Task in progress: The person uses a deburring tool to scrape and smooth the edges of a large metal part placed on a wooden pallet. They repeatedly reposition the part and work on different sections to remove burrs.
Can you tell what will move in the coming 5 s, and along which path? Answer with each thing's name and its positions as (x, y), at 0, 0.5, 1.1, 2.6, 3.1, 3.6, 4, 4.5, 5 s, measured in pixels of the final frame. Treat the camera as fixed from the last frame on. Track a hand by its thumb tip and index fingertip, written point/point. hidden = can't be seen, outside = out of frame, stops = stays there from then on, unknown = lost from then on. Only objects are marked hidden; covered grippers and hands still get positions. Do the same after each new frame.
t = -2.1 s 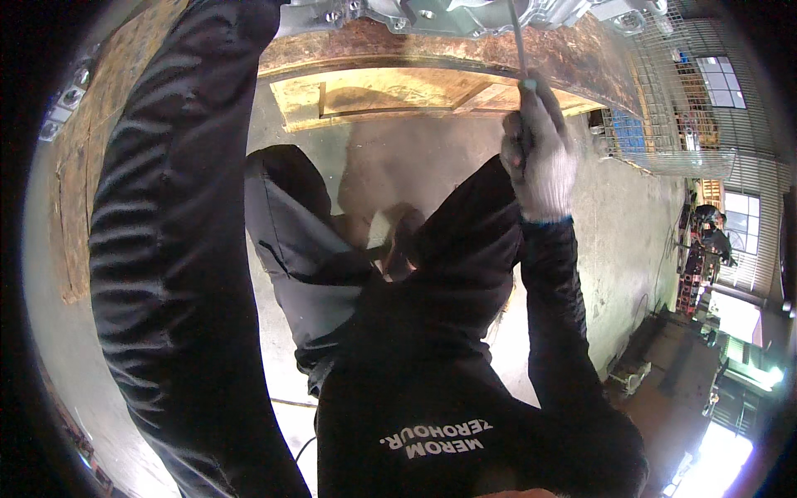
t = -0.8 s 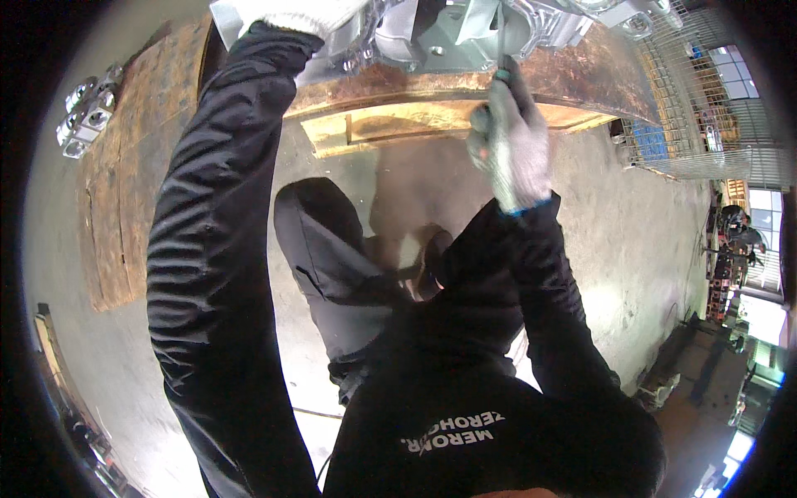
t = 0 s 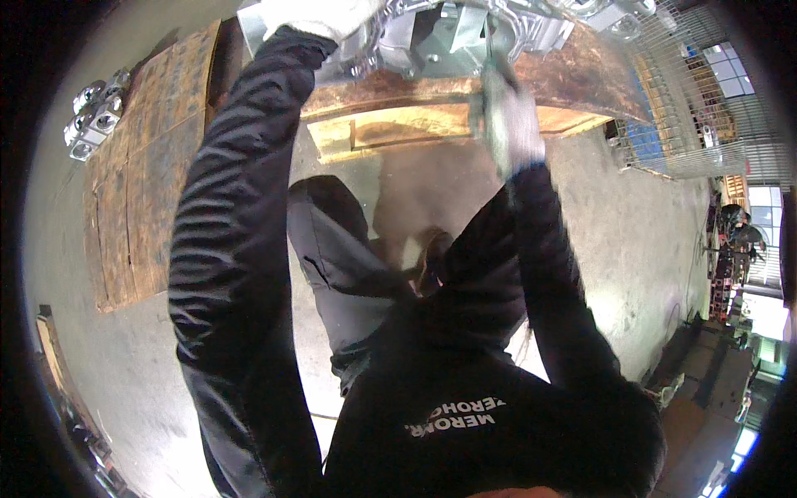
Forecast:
metal hand file with green and black handle: (494, 50) (489, 46) (484, 52) (478, 81) (463, 90) (487, 97) (502, 69) (460, 95) (472, 74)
left hand: outside outside outside outside/(331, 6) outside/(310, 12) outside/(297, 7) outside (478, 88)/(453, 98) (466, 67)/(452, 90)
right hand: (486, 76)/(483, 62) (486, 64)/(488, 49) (480, 69)/(474, 59) (469, 95)/(467, 81) (452, 105)/(447, 94) (488, 96)/(475, 102) (519, 91)/(509, 93) (493, 101)/(486, 108) (481, 82)/(475, 87)

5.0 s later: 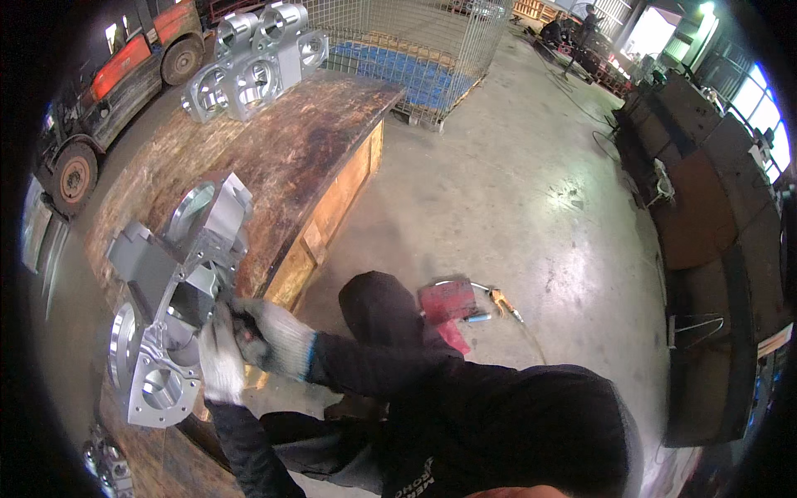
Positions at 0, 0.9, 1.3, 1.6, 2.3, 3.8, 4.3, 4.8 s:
metal hand file with green and black handle: (227, 305) (219, 292) (226, 288) (225, 294) (200, 270) (232, 293) (243, 303) (221, 376)
left hand: (219, 310)/(236, 319) (227, 299)/(245, 292) (238, 301)/(239, 291) (130, 367)/(131, 369) (127, 327)/(132, 327) (122, 333)/(138, 353) (123, 332)/(134, 356) (120, 340)/(123, 365)
right hand: (236, 303)/(234, 317) (238, 298)/(234, 304) (234, 313)/(231, 318) (229, 295)/(230, 302) (214, 281)/(215, 277) (252, 285)/(242, 298) (253, 324)/(252, 335) (246, 386)/(231, 385)

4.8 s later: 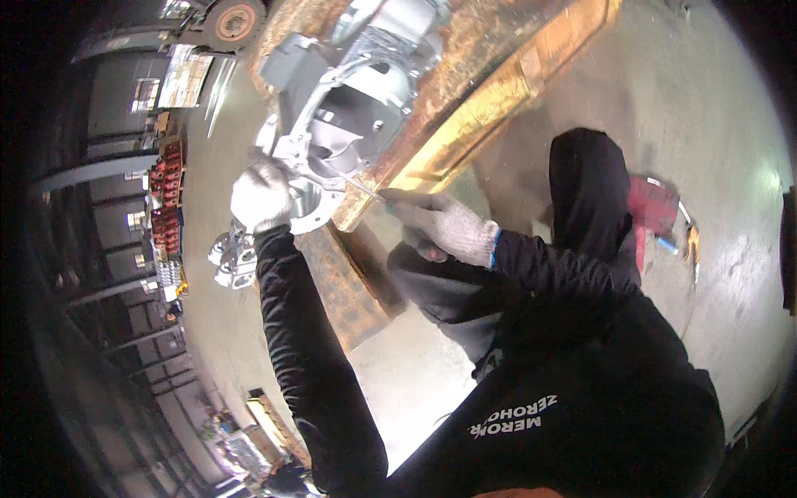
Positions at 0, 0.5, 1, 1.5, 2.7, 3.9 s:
metal hand file with green and black handle: (372, 194) (325, 153) (364, 174) (356, 156) stops
left hand: (262, 151)/(266, 173) (261, 146)/(261, 172) (264, 152)/(266, 168) (272, 139)/(276, 161) stops
right hand: (396, 212)/(383, 205) (327, 167)/(340, 185) (382, 184)/(377, 182) (378, 163)/(386, 160) (361, 169)/(366, 158) (370, 167)/(370, 155)

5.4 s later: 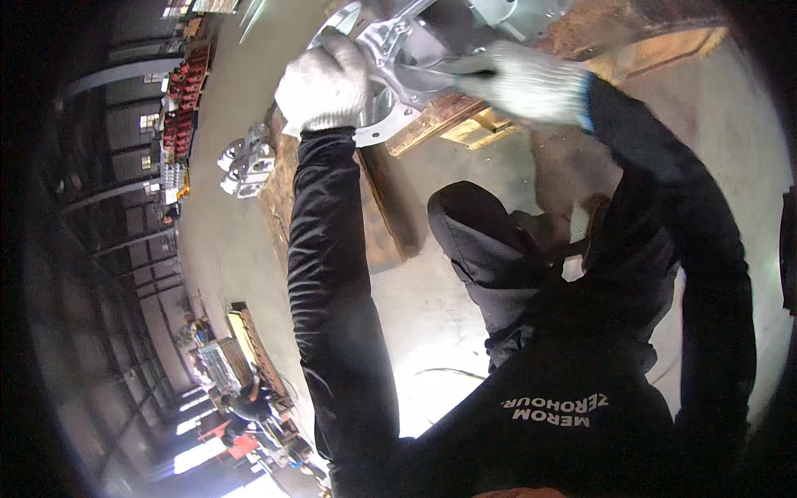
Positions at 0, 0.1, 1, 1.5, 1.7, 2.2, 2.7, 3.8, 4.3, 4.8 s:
metal hand file with green and black handle: (436, 70) (441, 81) (407, 73) (442, 91) (434, 80) (419, 70) (424, 77) (470, 87) (436, 78) (447, 89)
left hand: (331, 37)/(324, 63) (327, 38)/(319, 61) (308, 46)/(298, 80) (308, 48)/(301, 71) (304, 51)/(294, 83) (305, 46)/(298, 82) (306, 51)/(296, 73) (352, 104)/(372, 91) (416, 67)/(456, 58) (435, 91)/(467, 85)
right hand: (464, 89)/(459, 81) (466, 93)/(457, 92) (412, 97)/(418, 125) (426, 104)/(432, 101) (431, 96)/(439, 98) (415, 72)/(416, 80) (432, 93)/(439, 98) (471, 88)/(471, 103) (454, 88)/(449, 82) (475, 109)/(463, 87)

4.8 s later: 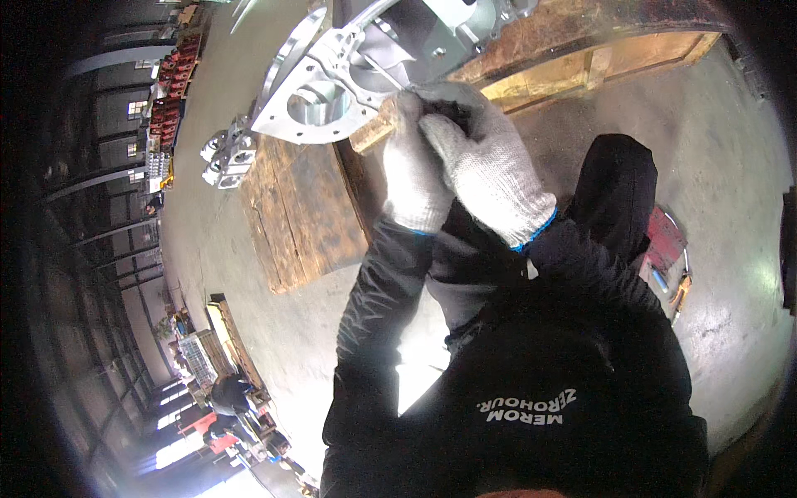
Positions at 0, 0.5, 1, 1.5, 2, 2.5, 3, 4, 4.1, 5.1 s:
metal hand file with green and black handle: (401, 90) (392, 81) (424, 90) (413, 79) (435, 92) (411, 77) (439, 94) (418, 87) (420, 80) (416, 85)
left hand: (390, 92)/(424, 85) (385, 91)/(429, 88) (419, 95)/(458, 98) (413, 89)/(464, 101) (422, 96)/(461, 102) (400, 80)/(458, 84) (428, 93)/(467, 97) (426, 93)/(454, 97) (421, 87)/(450, 88) (299, 42)/(295, 61)
right hand: (421, 109)/(415, 88) (415, 103)/(416, 90) (444, 103)/(445, 90) (446, 100)/(441, 87) (464, 105)/(457, 89) (438, 94)/(437, 84) (469, 103)/(453, 90) (446, 105)/(444, 93) (439, 98)/(439, 91) (458, 115)/(439, 92)

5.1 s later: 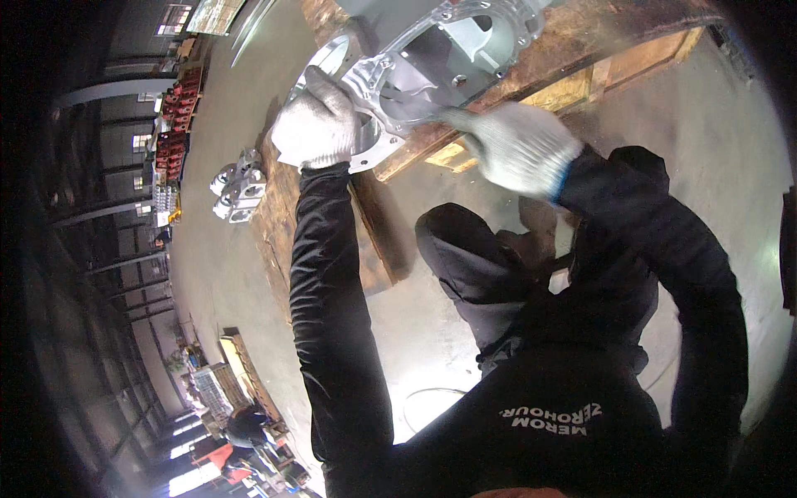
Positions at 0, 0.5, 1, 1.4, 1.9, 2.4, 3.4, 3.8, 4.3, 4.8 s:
metal hand file with green and black handle: (438, 115) (435, 100) (429, 120) (396, 112) (459, 137) (640, 86) (571, 28) (589, 118) (504, 95) (521, 110)
left hand: (320, 74)/(315, 94) (312, 66)/(309, 99) (289, 76)/(293, 113) (299, 83)/(302, 114) (326, 75)/(319, 91) (330, 68)/(338, 99) (336, 62)/(344, 95) (343, 65)/(344, 76) (326, 110)/(316, 104) (319, 117)/(311, 107)
right hand: (482, 142)/(461, 120) (467, 117)/(465, 114) (449, 126)/(446, 143) (415, 122)/(410, 136) (479, 158)/(460, 139) (623, 118)/(620, 96) (571, 35)/(568, 21) (605, 156)/(600, 120) (536, 122)/(542, 116) (555, 134)/(543, 104)

